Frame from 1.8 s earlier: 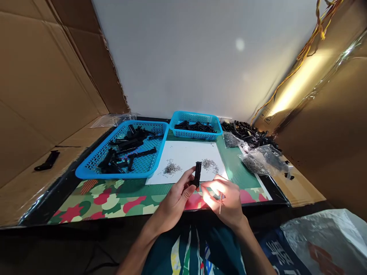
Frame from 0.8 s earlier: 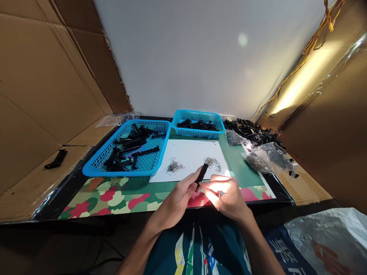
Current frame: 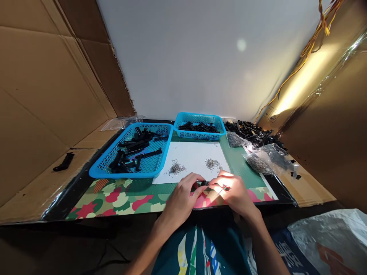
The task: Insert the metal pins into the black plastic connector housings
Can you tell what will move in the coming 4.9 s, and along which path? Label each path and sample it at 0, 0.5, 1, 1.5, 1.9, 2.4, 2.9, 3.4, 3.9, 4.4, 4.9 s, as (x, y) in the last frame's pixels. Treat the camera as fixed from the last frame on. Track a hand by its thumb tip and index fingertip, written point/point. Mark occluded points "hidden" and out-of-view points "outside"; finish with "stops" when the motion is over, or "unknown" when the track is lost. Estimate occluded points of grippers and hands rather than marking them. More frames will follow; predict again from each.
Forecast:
black plastic connector housing: (203, 183) (206, 186) (202, 188) (202, 188) (202, 188) (205, 177) (213, 128) hidden hidden hidden hidden
black plastic connector housing: hidden hidden hidden hidden hidden hidden hidden (152, 142) (171, 155) (197, 169) (201, 169)
thin metal rod tool: (222, 188) (221, 182) (219, 176) (215, 171) (213, 172) hidden hidden hidden hidden hidden hidden
left hand: (205, 186)/(206, 184) (204, 187)/(208, 184) (205, 188)/(209, 186) (205, 188)/(210, 186) (205, 187)/(210, 186) (198, 179)/(199, 174) (154, 152)/(156, 148) (155, 145)/(153, 146) (174, 158)/(168, 153) (198, 170)/(193, 170) (205, 180)/(202, 179)
right hand: (214, 184)/(209, 189) (232, 185)/(226, 190) (213, 173)/(213, 176) (212, 172)/(212, 175) (210, 173)/(210, 178) (212, 176)/(210, 177) (212, 131)/(213, 129) (213, 165)/(214, 167) (213, 172)/(212, 174) (216, 170)/(219, 173) (208, 175)/(209, 180)

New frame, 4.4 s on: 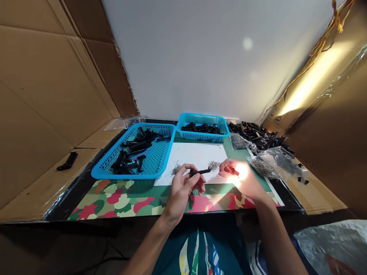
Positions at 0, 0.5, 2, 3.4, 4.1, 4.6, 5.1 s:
black plastic connector housing: (200, 172) (204, 172) (204, 179) (208, 182) (208, 181) (208, 185) (209, 185)
thin metal rod tool: hidden hidden hidden hidden hidden (236, 175) (228, 177)
left hand: (201, 173)/(196, 172) (208, 183)/(205, 182) (203, 183)/(204, 177) (209, 186)/(213, 179) (206, 182)/(211, 185) (208, 187)/(210, 187) (208, 188)/(211, 188)
right hand: (220, 172)/(222, 176) (211, 178)/(212, 183) (218, 189)/(223, 196) (216, 182)/(216, 184) (221, 178)/(218, 185) (231, 174)/(223, 177) (220, 174)/(218, 183)

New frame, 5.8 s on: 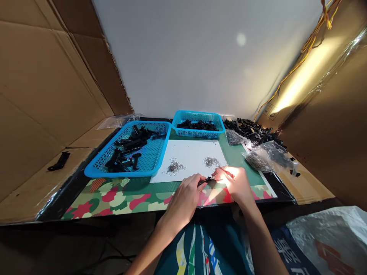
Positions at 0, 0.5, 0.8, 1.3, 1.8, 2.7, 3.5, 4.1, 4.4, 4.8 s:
black plastic connector housing: (205, 181) (205, 182) (205, 182) (177, 170) (173, 168) (171, 167) (174, 164) (183, 163) (187, 166) (183, 167)
left hand: (204, 183)/(206, 185) (204, 183)/(207, 184) (204, 183)/(207, 183) (182, 171)/(186, 167) (177, 175)/(184, 168) (174, 175)/(181, 169) (180, 171)/(183, 167) (192, 171)/(189, 174) (193, 171)/(193, 176) (189, 174)/(189, 178)
right hand: (217, 171)/(218, 181) (216, 172)/(214, 180) (215, 171)/(214, 182) (201, 160)/(196, 167) (188, 168)/(185, 171) (186, 162)/(185, 166) (188, 161)/(187, 165) (195, 177)/(191, 178) (194, 176)/(191, 179) (190, 174)/(189, 178)

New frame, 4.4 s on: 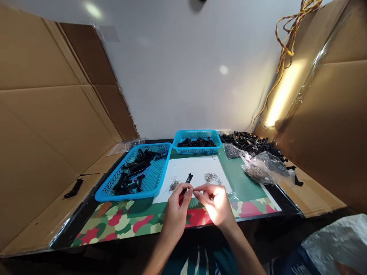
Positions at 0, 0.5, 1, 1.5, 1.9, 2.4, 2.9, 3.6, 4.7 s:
black plastic connector housing: (188, 183) (185, 184) (189, 186) (192, 188) (195, 191) (198, 196) (196, 198) (199, 198) (203, 204)
thin metal rod tool: hidden hidden hidden (215, 206) (210, 221) (215, 225) (216, 222) (217, 214) (222, 187)

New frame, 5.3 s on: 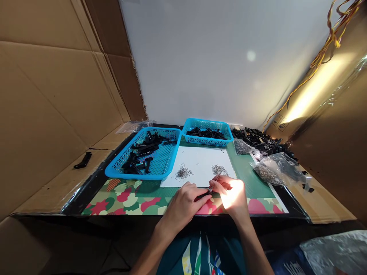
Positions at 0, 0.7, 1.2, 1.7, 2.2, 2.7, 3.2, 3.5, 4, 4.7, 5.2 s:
black plastic connector housing: (204, 195) (208, 186) (206, 179) (221, 135) hidden hidden hidden hidden hidden hidden hidden
black plastic connector housing: hidden hidden hidden hidden hidden (152, 147) (209, 189) (214, 188) (214, 200) (205, 188) (211, 192)
thin metal rod tool: (216, 180) (236, 174) hidden hidden hidden hidden hidden (240, 177) hidden hidden hidden
left hand: (208, 195)/(209, 198) (206, 190)/(209, 184) (198, 183)/(200, 176) (152, 156)/(149, 158) (148, 157)/(149, 158) (150, 141)/(152, 140) (203, 177)/(201, 172) (216, 183)/(216, 188) (213, 181)/(209, 193) (209, 186)/(208, 186) (212, 195)/(213, 194)
right hand: (211, 180)/(212, 189) (230, 172)/(223, 172) (215, 177)/(214, 175) (220, 136)/(221, 135) (226, 154)/(224, 156) (234, 186)/(234, 186) (238, 175)/(243, 181) (229, 178)/(231, 183) (212, 185)/(214, 188) (219, 186)/(220, 192) (223, 190)/(226, 195)

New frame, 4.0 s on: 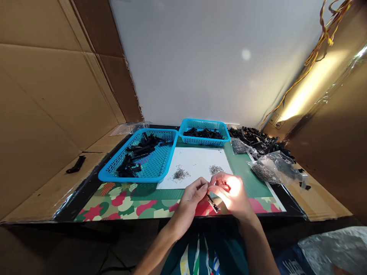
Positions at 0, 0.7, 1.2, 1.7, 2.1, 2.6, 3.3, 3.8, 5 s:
black plastic connector housing: (211, 202) (202, 189) (208, 194) (209, 194) (209, 193) (210, 192) (178, 173) (179, 172) (195, 177)
thin metal rod tool: hidden hidden hidden (224, 191) (226, 187) (229, 183) hidden hidden hidden
left hand: (209, 183)/(205, 195) (206, 187)/(205, 188) (209, 197)/(211, 195) (209, 198)/(210, 197) (208, 198)/(210, 196) (209, 197)/(210, 195) (180, 179)/(182, 177) (184, 179)/(187, 177) (196, 184)/(201, 189)
right hand: (209, 187)/(211, 190) (216, 187)/(218, 193) (220, 191)/(224, 196) (219, 190)/(229, 196) (226, 184)/(220, 189) (219, 180)/(221, 187) (195, 176)/(192, 178) (197, 172)/(195, 176) (200, 180)/(200, 186)

